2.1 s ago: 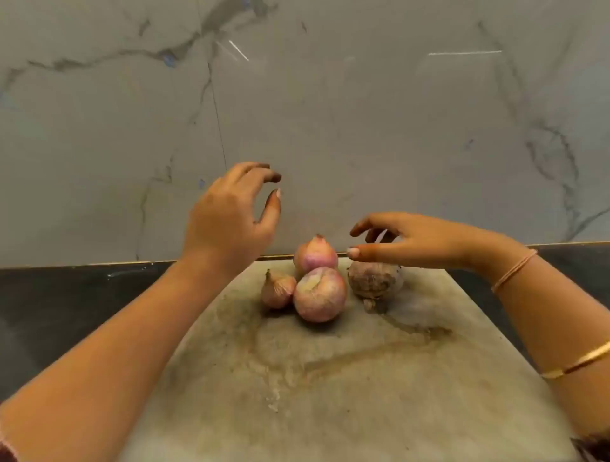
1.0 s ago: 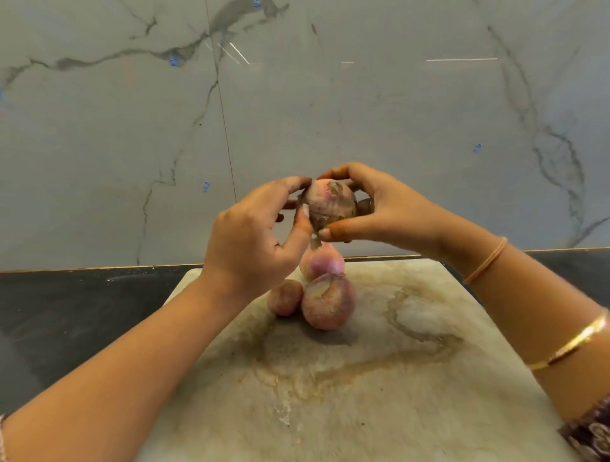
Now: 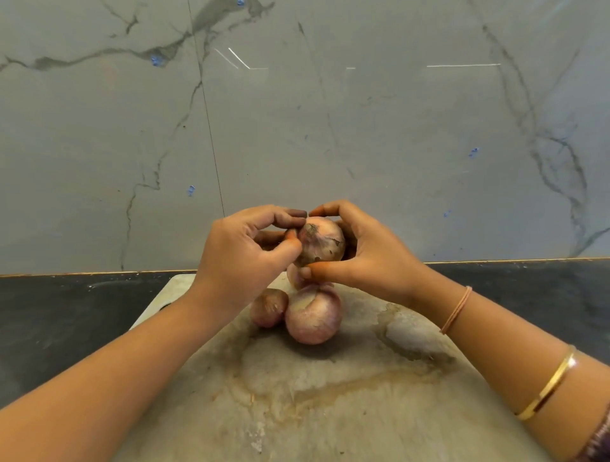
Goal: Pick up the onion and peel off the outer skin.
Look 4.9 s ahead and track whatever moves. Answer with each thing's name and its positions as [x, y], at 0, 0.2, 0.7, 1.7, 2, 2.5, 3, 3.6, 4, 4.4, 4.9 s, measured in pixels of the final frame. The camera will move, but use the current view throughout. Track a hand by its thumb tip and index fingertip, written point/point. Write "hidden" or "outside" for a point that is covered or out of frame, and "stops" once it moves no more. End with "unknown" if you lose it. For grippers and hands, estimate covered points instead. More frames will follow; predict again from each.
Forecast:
red onion with dark-spotted skin: [320, 241] [319, 236] [320, 237] [314, 235] [315, 233] [315, 231] [316, 224] [309, 237] [313, 229] [308, 203] [302, 177]
left hand: [297, 231]/[309, 221] [301, 224]/[307, 209] [300, 225]/[305, 217] [285, 218]/[294, 213] [253, 205]/[263, 203] [296, 226]/[301, 215] [292, 213]/[292, 208] [270, 205]/[269, 207] [257, 208]/[253, 210] [261, 216]/[263, 205] [261, 196]/[272, 182]
right hand: [297, 270]/[304, 216] [296, 263]/[305, 212] [294, 262]/[314, 202] [303, 261]/[308, 205] [314, 260]/[309, 205] [310, 257]/[314, 208] [291, 251]/[310, 182] [300, 265]/[300, 208] [321, 255]/[311, 210] [317, 223]/[304, 191] [288, 192]/[295, 165]

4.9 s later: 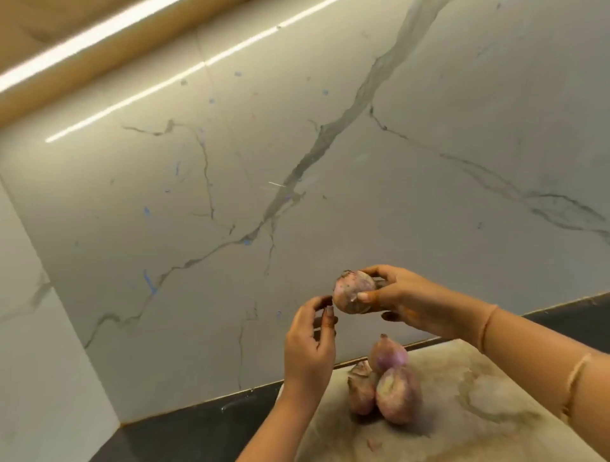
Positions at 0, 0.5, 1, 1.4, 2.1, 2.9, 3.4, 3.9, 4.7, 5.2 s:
red onion with dark-spotted skin: [354, 291] [365, 305] [372, 315] [370, 309] [371, 308] [368, 325] [359, 324] [362, 324] [365, 307] [361, 317]
left hand: [330, 309]/[335, 298] [359, 325]/[347, 300] [373, 333]/[359, 311] [368, 329]/[361, 327] [356, 325]/[352, 323] [351, 325]/[346, 307] [346, 323]/[341, 306] [332, 320]/[332, 307] [327, 330]/[333, 312] [348, 319]/[344, 313]
right hand: [348, 304]/[347, 281] [371, 303]/[357, 305] [376, 305]/[361, 312] [379, 305]/[360, 297] [356, 320]/[361, 293] [364, 340]/[360, 304] [361, 338]/[346, 295] [355, 349]/[350, 281] [363, 315]/[362, 283] [356, 332]/[353, 294]

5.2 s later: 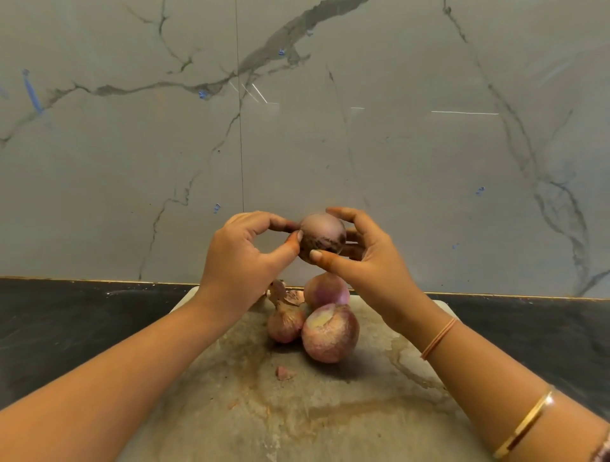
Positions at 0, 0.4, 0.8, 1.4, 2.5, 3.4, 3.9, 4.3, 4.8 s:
red onion with dark-spotted skin: [321, 237] [315, 241] [314, 238] [334, 223] [328, 235] [331, 233] [319, 239] [318, 244] [319, 245]
left hand: [306, 233]/[304, 225] [294, 226]/[292, 224] [277, 217]/[286, 217] [263, 240]/[272, 226] [313, 250]/[308, 229] [304, 244]/[302, 214] [316, 253]/[310, 216] [307, 244]/[303, 209] [302, 237]/[299, 227]
right hand: [307, 253]/[320, 210] [304, 253]/[315, 213] [313, 251]/[316, 210] [341, 225]/[327, 211] [334, 236]/[320, 222] [345, 233]/[329, 224] [320, 247]/[319, 220] [319, 253]/[315, 220] [315, 250]/[316, 223]

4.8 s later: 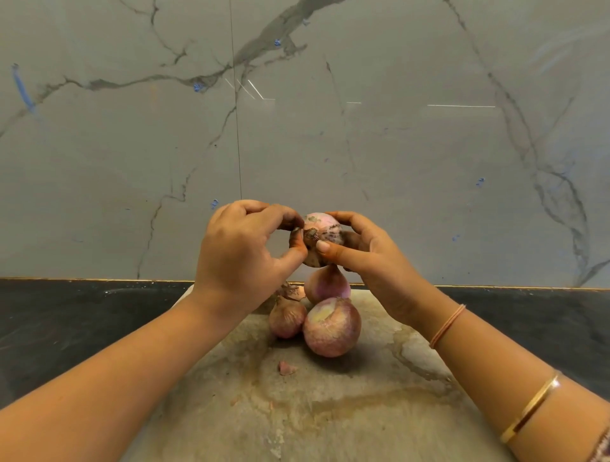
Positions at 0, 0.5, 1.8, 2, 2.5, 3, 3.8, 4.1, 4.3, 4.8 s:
red onion with dark-spotted skin: [319, 239] [314, 240] [328, 231] [327, 231] [327, 234] [324, 235] [332, 230] [322, 242] [319, 241] [314, 232]
left hand: [302, 231]/[299, 221] [286, 221]/[282, 220] [302, 230]/[302, 211] [306, 238]/[305, 208] [305, 232]/[301, 216] [292, 222]/[290, 220] [290, 238]/[296, 196] [310, 263]/[322, 202] [312, 266]/[317, 212] [308, 247]/[305, 213]
right hand: [315, 244]/[316, 217] [312, 248]/[312, 218] [328, 236]/[329, 206] [323, 234]/[325, 217] [327, 232]/[321, 219] [315, 237]/[316, 217] [335, 228]/[330, 216] [322, 237]/[322, 213] [331, 230]/[326, 211] [297, 259]/[317, 201]

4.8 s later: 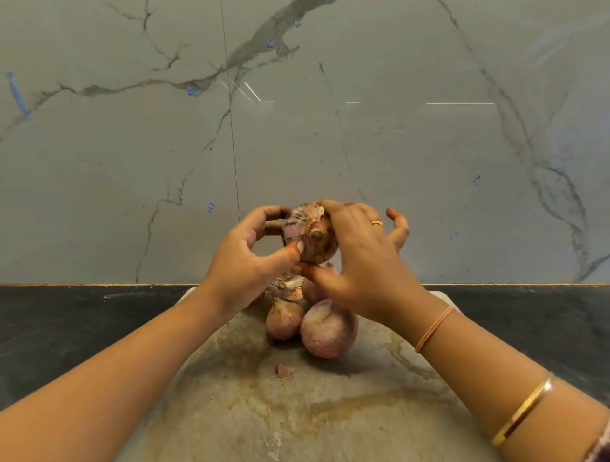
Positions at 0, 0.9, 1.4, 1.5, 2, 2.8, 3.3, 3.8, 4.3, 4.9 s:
red onion with dark-spotted skin: [310, 233] [325, 231] [317, 242] [316, 244] [310, 249] [322, 244] [312, 248] [321, 242] [318, 251] [319, 246]
left hand: [303, 248]/[300, 214] [274, 236]/[264, 224] [302, 234]/[304, 220] [302, 234]/[303, 226] [292, 227]/[296, 223] [305, 238]/[308, 226] [295, 233]/[293, 233] [304, 236]/[304, 234] [302, 241]/[302, 242] [304, 231]/[303, 218]
right hand: [294, 260]/[313, 202] [309, 253]/[327, 204] [300, 261]/[308, 211] [299, 262]/[307, 212] [295, 270]/[301, 218] [304, 271]/[310, 217] [295, 275]/[302, 222] [297, 270]/[308, 214] [300, 278]/[305, 222] [307, 272]/[309, 217]

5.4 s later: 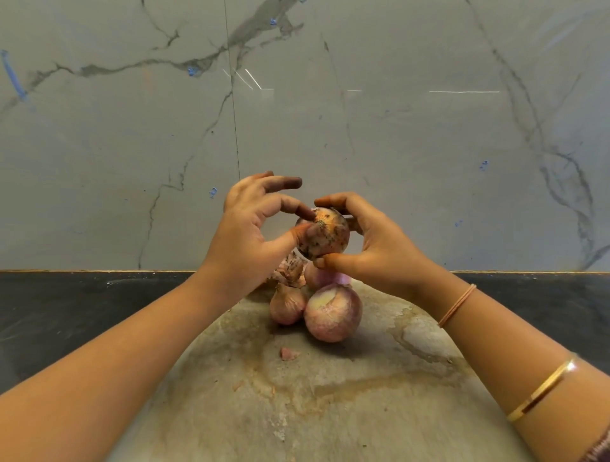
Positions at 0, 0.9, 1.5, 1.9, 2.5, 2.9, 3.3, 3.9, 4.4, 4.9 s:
red onion with dark-spotted skin: [322, 233] [330, 234] [330, 240] [332, 241] [327, 243] [324, 233] [321, 241] [320, 246] [325, 237] [324, 234]
left hand: [320, 225]/[316, 208] [322, 249]/[320, 216] [324, 256]/[322, 218] [325, 255]/[319, 226] [314, 239]/[306, 206] [310, 235]/[316, 218] [307, 241]/[314, 229] [303, 237]/[311, 230] [294, 233]/[317, 213] [294, 215]/[295, 218]
right hand: [312, 259]/[310, 202] [341, 254]/[319, 210] [340, 257]/[318, 217] [341, 258]/[319, 219] [327, 266]/[320, 208] [322, 262]/[314, 205] [322, 266]/[303, 207] [319, 270]/[303, 213] [312, 268]/[313, 210] [316, 265]/[314, 208]

